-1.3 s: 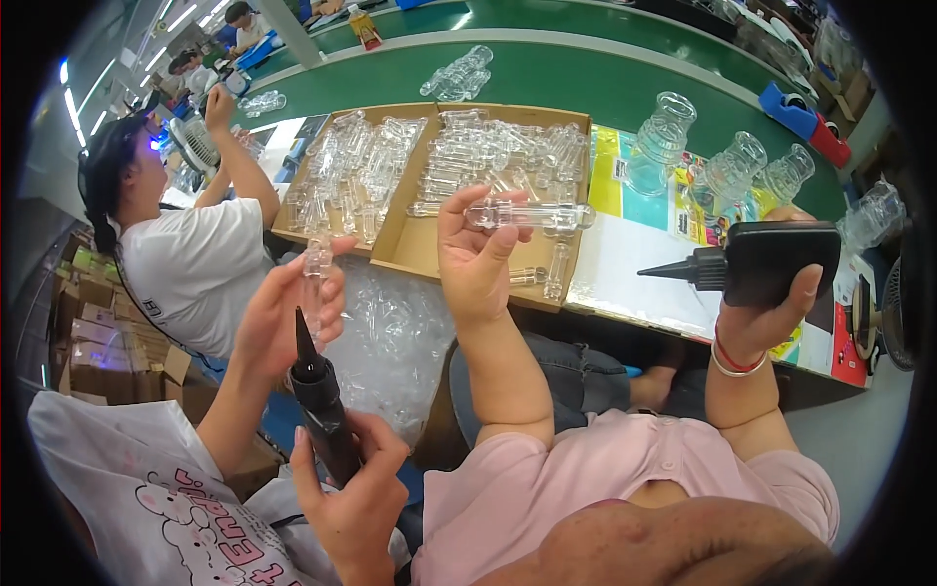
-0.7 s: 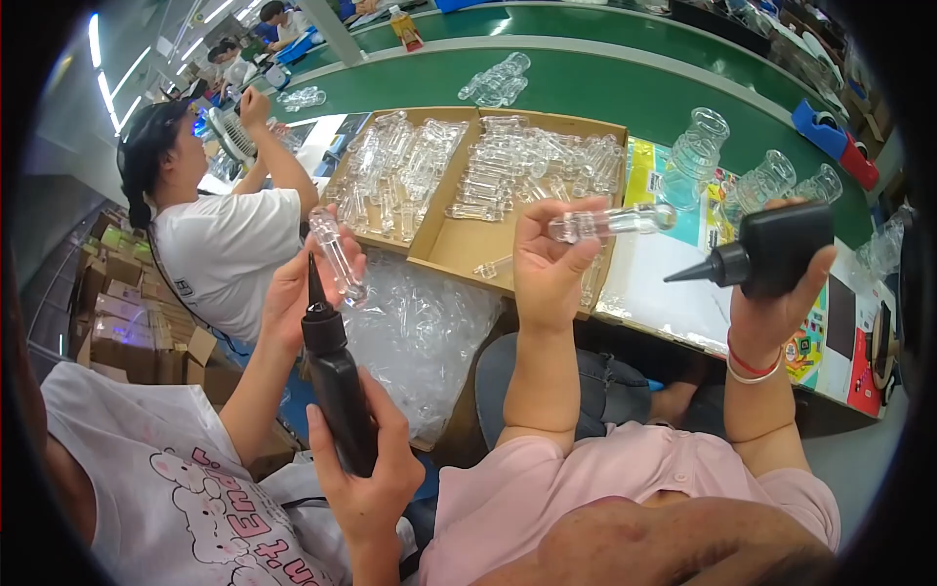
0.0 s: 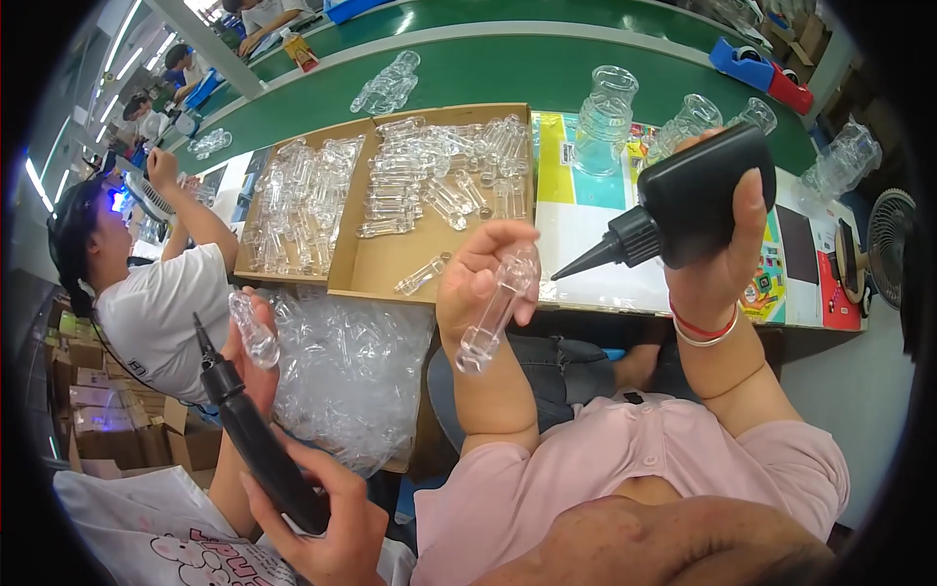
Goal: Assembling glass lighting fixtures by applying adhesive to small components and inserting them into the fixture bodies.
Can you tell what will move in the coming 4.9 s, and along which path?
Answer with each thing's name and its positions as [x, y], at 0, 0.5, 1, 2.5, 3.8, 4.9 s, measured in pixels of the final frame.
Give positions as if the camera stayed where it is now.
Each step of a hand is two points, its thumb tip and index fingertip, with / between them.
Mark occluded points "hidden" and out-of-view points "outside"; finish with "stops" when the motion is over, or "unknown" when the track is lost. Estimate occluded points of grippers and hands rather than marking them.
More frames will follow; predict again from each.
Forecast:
clear glass tube stem: [496, 311] [566, 221] [593, 228] [587, 218] [569, 231] [570, 267]
black glue bottle with nozzle: [691, 198] [726, 227] [711, 279] [696, 253] [702, 253] [711, 286]
left hand: [495, 282]/[524, 219] [552, 255]/[511, 214] [569, 268]/[531, 226] [569, 262]/[523, 227] [560, 261]/[532, 215] [568, 270]/[526, 214]
right hand: [759, 179]/[711, 134] [788, 239]/[754, 161] [703, 349]/[760, 231] [696, 290]/[734, 197] [692, 291]/[739, 198] [689, 362]/[749, 243]

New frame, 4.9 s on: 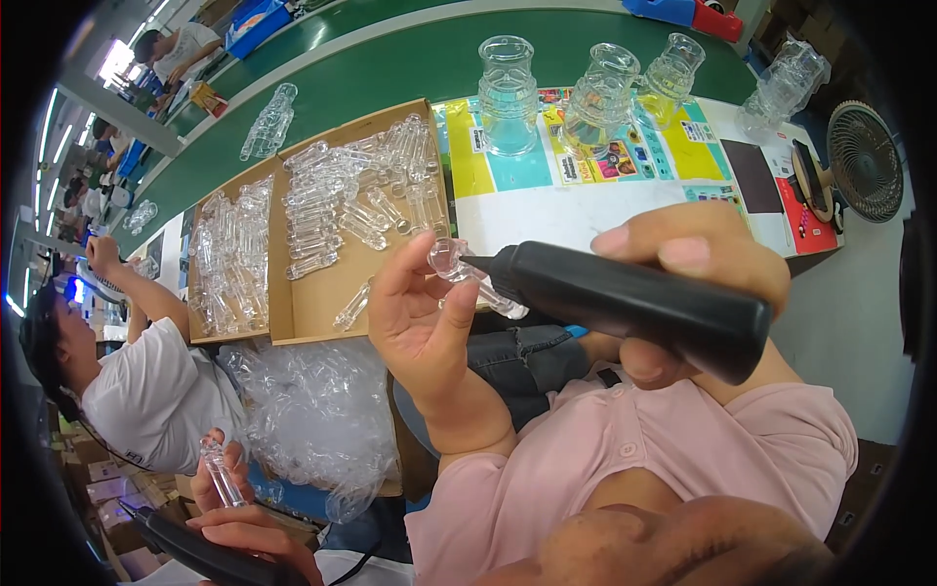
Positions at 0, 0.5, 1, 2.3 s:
clear glass tube stem: [477, 283] [478, 302] [474, 310] [452, 229]
black glue bottle with nozzle: [627, 305] [621, 320] [611, 325] [648, 166]
left hand: [475, 286]/[415, 236] [464, 302]/[416, 236] [452, 300]/[424, 231] [396, 229]/[418, 188]
right hand: [614, 398]/[675, 239] [605, 401]/[671, 266] [592, 404]/[659, 276] [685, 149]/[650, 140]

